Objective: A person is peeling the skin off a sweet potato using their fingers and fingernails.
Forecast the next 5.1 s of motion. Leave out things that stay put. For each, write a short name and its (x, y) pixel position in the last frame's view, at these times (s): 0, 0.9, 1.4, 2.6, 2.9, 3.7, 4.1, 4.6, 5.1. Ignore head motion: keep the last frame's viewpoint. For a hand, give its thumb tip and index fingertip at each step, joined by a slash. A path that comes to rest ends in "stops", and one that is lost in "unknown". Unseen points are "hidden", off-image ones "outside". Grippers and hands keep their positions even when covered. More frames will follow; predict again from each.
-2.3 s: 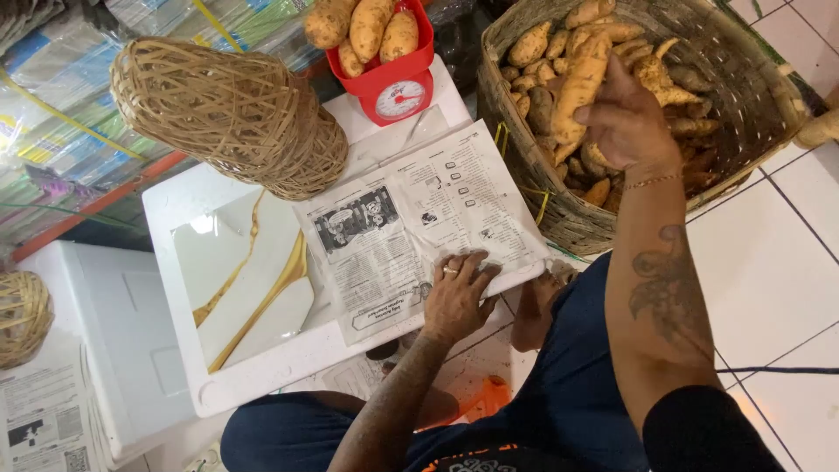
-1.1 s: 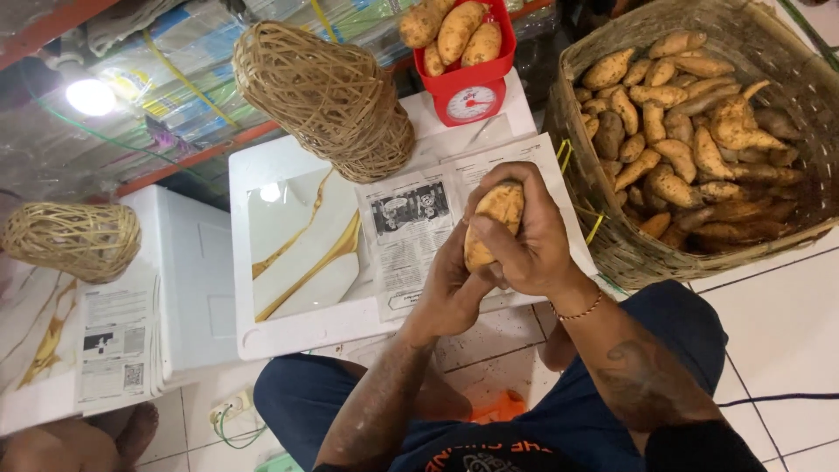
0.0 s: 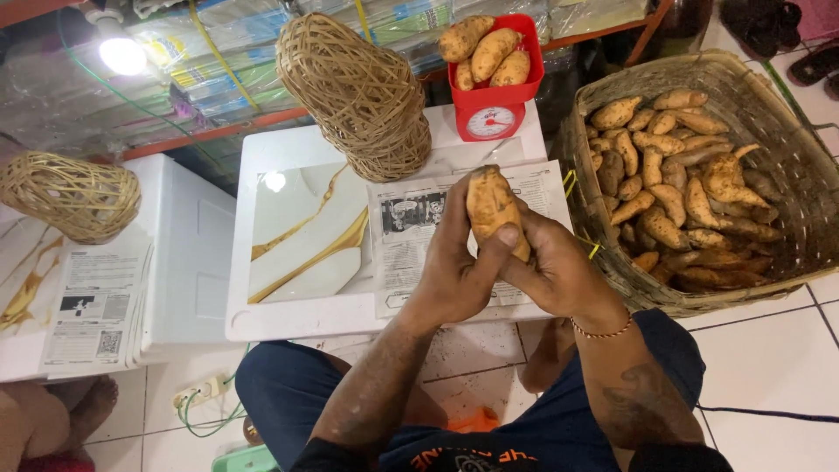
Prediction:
long orange sweet potato: (496, 216) (516, 238) (532, 270) (507, 207) (507, 220) (501, 236) (490, 234) (483, 242) (485, 244)
left hand: (507, 231)/(486, 165) (525, 233)/(511, 180) (549, 276)/(541, 232) (523, 223)/(525, 213) (515, 232)/(525, 215) (496, 222)/(514, 248) (495, 217)/(521, 208) (485, 215)/(510, 233) (489, 226)/(510, 228)
right hand: (490, 242)/(473, 229) (548, 290)/(528, 241) (568, 255)/(576, 241) (524, 190)/(467, 169) (549, 200)/(493, 172) (512, 215)/(490, 205) (500, 223)/(471, 207) (491, 227)/(459, 203) (497, 226)/(462, 203)

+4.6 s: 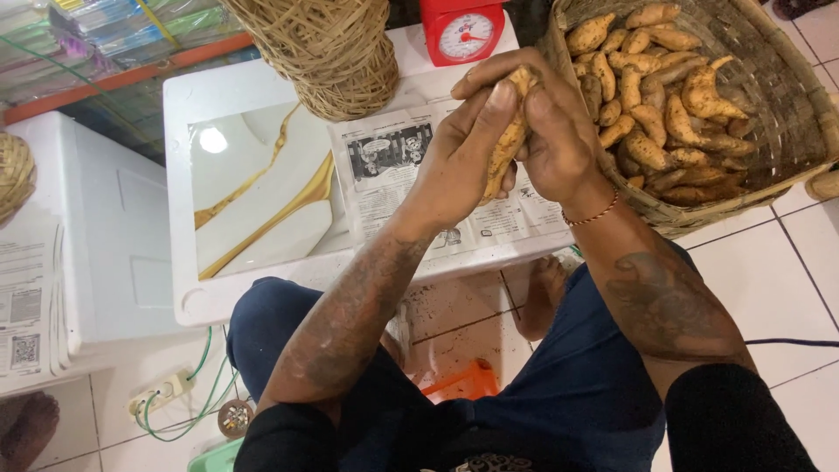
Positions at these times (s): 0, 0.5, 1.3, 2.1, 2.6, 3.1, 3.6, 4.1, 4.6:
long orange sweet potato: (507, 131) (506, 137) (496, 103) (492, 122) (492, 115) (494, 126) (493, 124) (484, 122) (484, 121)
left hand: (510, 90)/(534, 122) (509, 113)/(528, 123) (521, 115)/(499, 98) (504, 124)/(508, 102) (496, 93)/(505, 127) (504, 111)/(516, 134) (500, 127)/(508, 131) (484, 122)/(505, 111) (483, 110)/(499, 130)
right hand: (530, 93)/(472, 81) (535, 94)/(476, 82) (520, 63)/(488, 62) (519, 90)/(460, 70) (511, 79)/(478, 62) (516, 98)/(460, 92) (531, 86)/(460, 99) (521, 88)/(451, 89) (513, 100)/(452, 88)

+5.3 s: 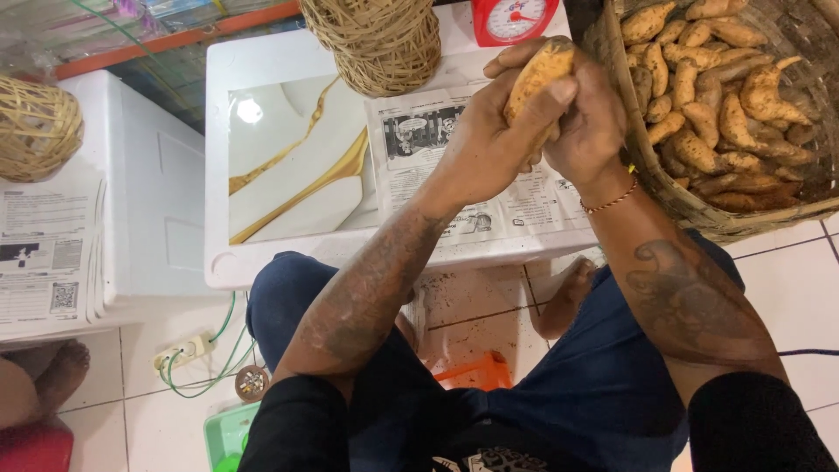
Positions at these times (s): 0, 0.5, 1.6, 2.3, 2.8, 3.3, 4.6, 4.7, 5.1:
long orange sweet potato: (536, 94) (536, 98) (537, 104) (536, 101) (529, 105) (541, 107) (531, 121) (529, 115) (524, 112)
left hand: (569, 88)/(552, 126) (559, 109)/(556, 98) (557, 103)/(557, 116) (542, 84)/(555, 101) (508, 67)/(554, 58) (518, 84)/(549, 114) (504, 75)/(553, 46) (489, 70)/(542, 70) (483, 58)/(551, 66)
right hand: (581, 71)/(509, 63) (582, 65)/(508, 59) (585, 69)/(526, 55) (573, 69)/(516, 51) (549, 60)/(526, 51) (595, 40)/(534, 63) (577, 50)/(533, 69) (515, 100)/(518, 47) (507, 99)/(518, 45)

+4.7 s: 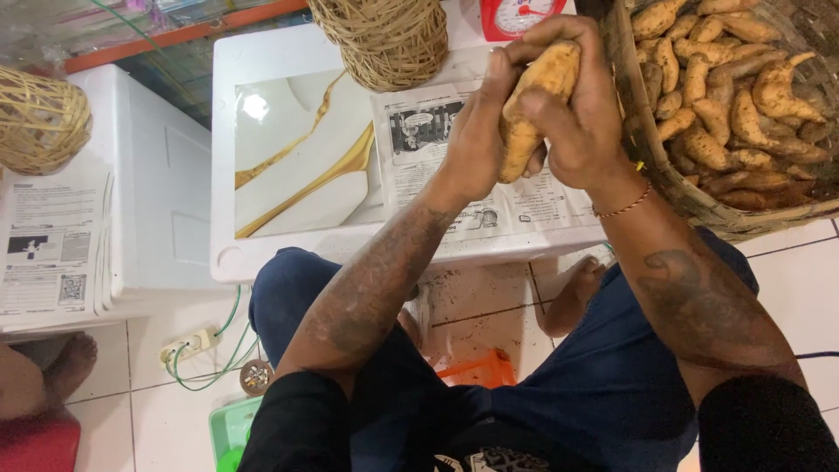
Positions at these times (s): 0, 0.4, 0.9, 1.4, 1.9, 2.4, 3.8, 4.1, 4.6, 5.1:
long orange sweet potato: (537, 108) (533, 105) (545, 92) (540, 86) (534, 85) (538, 92) (543, 92) (553, 101) (554, 116) (570, 110)
left hand: (498, 61)/(552, 62) (492, 49)/(561, 58) (512, 65)/(562, 102) (503, 60)/(550, 104) (494, 44)/(540, 102) (507, 44)/(567, 72) (515, 50)/(553, 110) (560, 93)/(564, 124) (583, 128)/(562, 160) (569, 134)/(580, 106)
right hand: (524, 93)/(527, 38) (516, 91)/(527, 35) (528, 82)/(549, 2) (534, 68)/(539, 15) (536, 80)/(539, 2) (552, 92)/(552, 34) (544, 72)/(550, 41) (617, 30)/(545, 55) (618, 50)/(536, 92) (633, 36)/(557, 68)

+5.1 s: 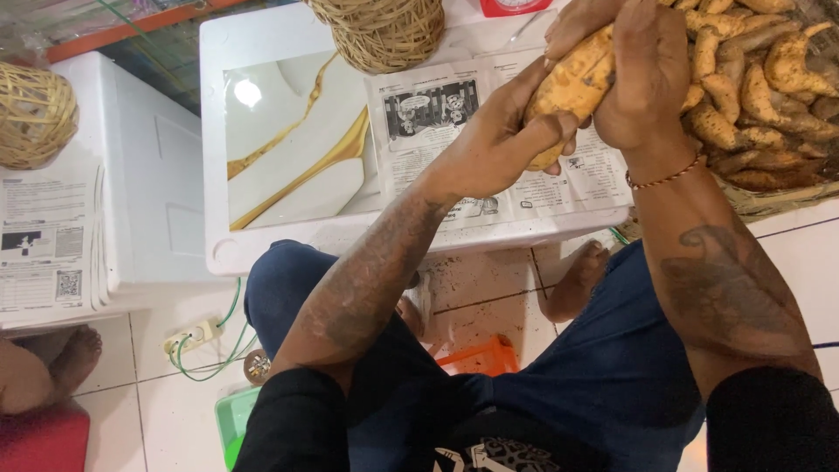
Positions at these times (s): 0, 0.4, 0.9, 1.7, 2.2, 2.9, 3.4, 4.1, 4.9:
long orange sweet potato: (573, 92) (566, 98) (563, 106) (578, 95) (582, 100) (588, 102) (590, 106) (597, 106) (608, 101)
left hand: (573, 118)/(584, 87) (575, 126)/(585, 94) (577, 101)/(582, 128) (588, 121)/(602, 102) (588, 115)/(598, 112) (576, 114)/(604, 109) (583, 109)/(604, 122) (585, 115)/(620, 90) (592, 149)/(614, 93)
right hand: (643, 7)/(560, 46) (634, 15)/(551, 55) (634, 12)/(546, 67) outside/(570, 44) outside/(566, 54) (655, 3)/(579, 55) (667, 23)/(575, 67) (680, 12)/(587, 60) outside/(594, 58)

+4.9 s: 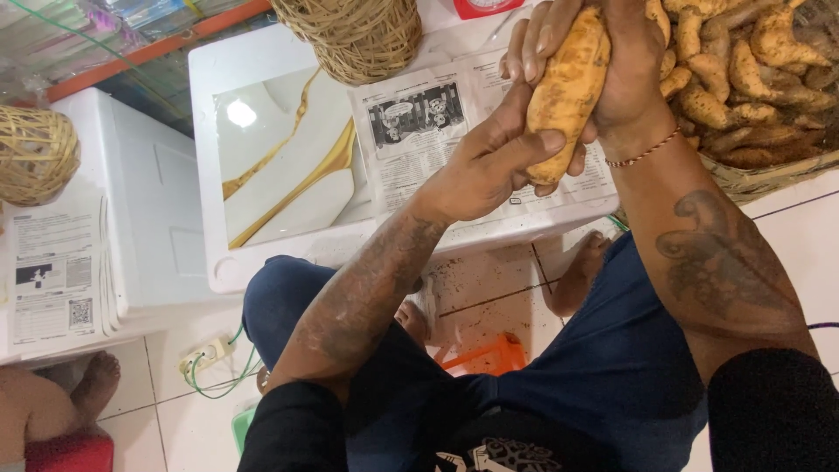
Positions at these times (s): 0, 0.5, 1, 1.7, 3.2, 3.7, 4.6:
long orange sweet potato: (568, 92) (544, 83) (544, 104) (526, 107) (538, 105) (546, 100) (540, 94)
left hand: (557, 140)/(576, 84) (547, 130)/(554, 70) (546, 147)/(566, 122) (564, 133)/(548, 148) (559, 160)/(558, 129) (551, 149)/(566, 84) (537, 151)/(552, 72)
right hand: outside/(550, 52) (562, 7)/(529, 30) (560, 22)/(527, 61) (528, 33)/(508, 68) (537, 21)/(518, 67) (568, 9)/(534, 46) outside/(533, 35)

